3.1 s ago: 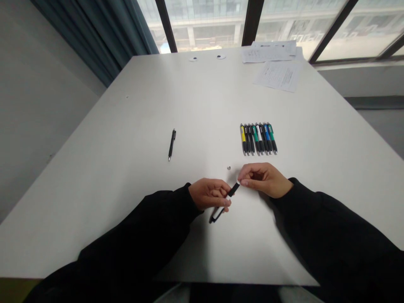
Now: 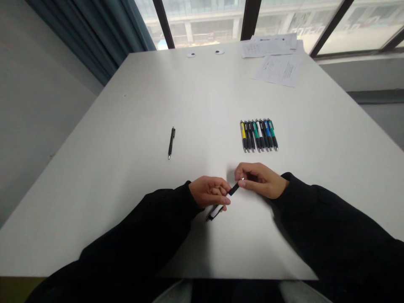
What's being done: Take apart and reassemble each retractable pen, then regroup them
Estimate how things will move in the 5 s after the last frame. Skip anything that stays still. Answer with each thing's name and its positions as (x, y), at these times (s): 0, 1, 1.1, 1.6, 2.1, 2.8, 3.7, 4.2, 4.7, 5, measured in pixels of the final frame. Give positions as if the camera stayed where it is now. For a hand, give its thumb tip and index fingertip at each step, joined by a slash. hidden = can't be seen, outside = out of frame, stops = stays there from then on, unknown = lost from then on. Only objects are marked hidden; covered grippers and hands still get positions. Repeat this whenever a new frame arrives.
white pen with black grip: (223, 202) (217, 165) (226, 165) (231, 182) (217, 163) (237, 140) (240, 137) stops
black retractable pen: (171, 142) (171, 142) (171, 142) (171, 142) (171, 142) (171, 142) (181, 144) (222, 164) (221, 160) (221, 160)
left hand: (232, 206)/(231, 196) (216, 162)/(214, 164) (221, 170)/(221, 169) (236, 200)/(235, 190) (228, 175)/(223, 172) (226, 168)/(220, 170) (181, 150)/(181, 150) (211, 170)/(210, 165) (207, 165)/(205, 159) (206, 161)/(204, 159)
right hand: (239, 182)/(242, 186) (238, 169)/(237, 167) (245, 157)/(243, 156) (236, 159)/(233, 170) (223, 177)/(231, 181) (239, 156)/(244, 162) (234, 160)/(241, 164) (245, 162)/(246, 161) stops

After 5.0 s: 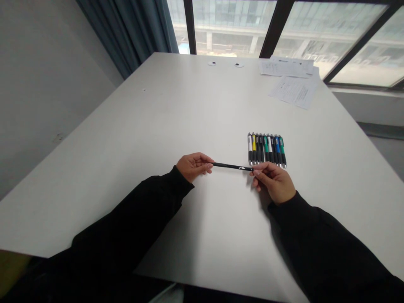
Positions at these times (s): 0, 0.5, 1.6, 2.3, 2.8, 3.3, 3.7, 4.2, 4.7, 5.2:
black retractable pen: (232, 167) (232, 167) (232, 168) (232, 168) (244, 193) (215, 177) (210, 194) (209, 186) stops
left hand: (215, 166)/(212, 163) (215, 164)/(212, 164) (213, 160)/(210, 171) (212, 159)/(209, 174) (234, 209)/(236, 206) (234, 189)/(225, 187) (232, 195)/(216, 199) (230, 184)/(216, 199) (228, 184)/(219, 201) (231, 184)/(222, 202)
right hand: (254, 171)/(255, 170) (254, 171)/(255, 171) (253, 168)/(256, 181) (255, 167)/(256, 182) (255, 165)/(255, 181) (236, 185)/(237, 202) (235, 190)/(241, 206) (233, 193)/(233, 197) (233, 193)/(233, 187) (234, 191)/(234, 189)

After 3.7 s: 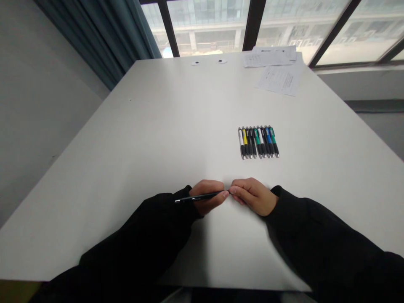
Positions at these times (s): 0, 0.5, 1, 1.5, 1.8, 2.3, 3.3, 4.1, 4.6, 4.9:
black retractable pen: (203, 196) (201, 188) (201, 187) (201, 187) (201, 186) (201, 187) (198, 179) (196, 176) (198, 172) (202, 176)
silver cone tip of black pen: hidden (229, 187) (231, 186) (230, 185) (231, 186) (231, 185) (232, 183) (232, 178) stops
left hand: (228, 193)/(212, 199) (224, 182)/(213, 200) (222, 182)/(217, 201) (224, 182)/(219, 201) (223, 181)/(220, 200) (224, 182)/(223, 199) (221, 180)/(223, 183) (217, 175)/(221, 172) (212, 172)/(221, 171) (218, 174)/(227, 177)
right hand: (229, 188)/(238, 203) (229, 191)/(230, 195) (228, 191)/(228, 185) (229, 188)/(229, 186) (229, 194)/(228, 184) (229, 189)/(228, 189) (232, 186)/(232, 184) (236, 179)/(230, 179) (231, 183)/(229, 172) (231, 183)/(225, 178)

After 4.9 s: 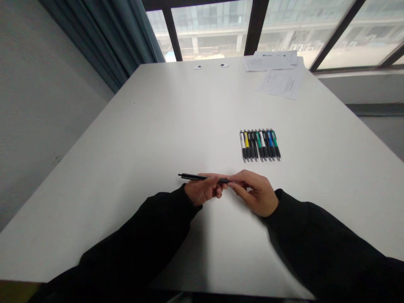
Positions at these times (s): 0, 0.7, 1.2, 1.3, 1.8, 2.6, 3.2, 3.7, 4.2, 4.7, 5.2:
black retractable pen: (203, 178) (207, 179) (199, 177) (198, 176) (195, 174) (195, 174) (196, 174) (197, 174) (185, 163) stops
thin ink refill: (225, 176) (225, 179) (226, 181) (224, 179) (222, 176) (224, 177) (224, 177) (229, 180) (234, 182) stops
left hand: (219, 176)/(228, 180) (219, 173)/(229, 180) (221, 178)/(217, 179) (219, 176)/(215, 177) (217, 173)/(213, 174) (218, 173)/(215, 176) (219, 173)/(215, 176) (217, 170)/(214, 175) (201, 152)/(199, 162) stops
right hand: (232, 186)/(227, 181) (232, 187)/(234, 183) (237, 184)/(234, 181) (239, 182)/(236, 180) (236, 187)/(240, 185) (241, 182)/(238, 183) (242, 182)/(241, 181) (244, 186)/(243, 187) (250, 185)/(249, 185) (249, 184)/(247, 183) (249, 185)/(246, 182)

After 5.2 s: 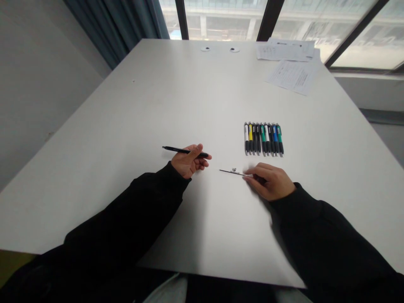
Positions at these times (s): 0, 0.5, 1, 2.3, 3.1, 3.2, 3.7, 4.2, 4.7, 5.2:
black retractable pen: (186, 151) (186, 151) (201, 168) (232, 176) (233, 174) (235, 174) (235, 174) (234, 173) (230, 187) (225, 203)
left hand: (205, 141)/(200, 153) (204, 141)/(200, 152) (217, 165)/(214, 169) (220, 177)/(222, 173) (216, 171)/(218, 169) (216, 171)/(217, 169) (216, 171)/(218, 170) (211, 171)/(216, 168) (223, 172)/(224, 173) (235, 190)/(237, 196)
right hand: (248, 178)/(245, 175) (248, 177)/(247, 177) (244, 186)/(243, 174) (253, 182)/(252, 179) (254, 180)/(254, 178) (254, 180)/(254, 176) (254, 180)/(253, 175) (254, 180)/(253, 175) (254, 183)/(250, 181) (247, 187)/(242, 183)

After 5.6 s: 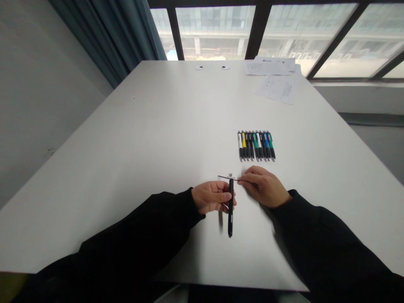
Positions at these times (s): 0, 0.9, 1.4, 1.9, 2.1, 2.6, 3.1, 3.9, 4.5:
black retractable pen: (231, 207) (229, 217) (226, 218) (229, 216) (229, 216) (231, 212) stops
small metal pen spring: hidden (231, 176) (231, 176) (231, 176) (231, 176) (231, 176) (235, 179) (241, 184) (239, 187)
thin ink refill: (230, 178) (252, 180) (249, 184) (240, 189) (239, 191) (237, 186) (236, 186) (238, 188) hidden
left hand: (232, 196)/(233, 195) (232, 209)/(232, 206) (234, 212)/(233, 208) (237, 209)/(233, 205) (237, 210)/(232, 205) (235, 208)/(232, 204) (232, 206)/(232, 204) (235, 208)/(232, 206) (235, 209)/(233, 206)
right hand: (241, 183)/(239, 181) (265, 168)/(262, 170) (258, 170)/(258, 173) (237, 187)/(244, 193) (238, 189)/(241, 195) (234, 180)/(232, 180) (243, 184)/(246, 184) (244, 183)/(240, 183) (240, 193)/(233, 189)

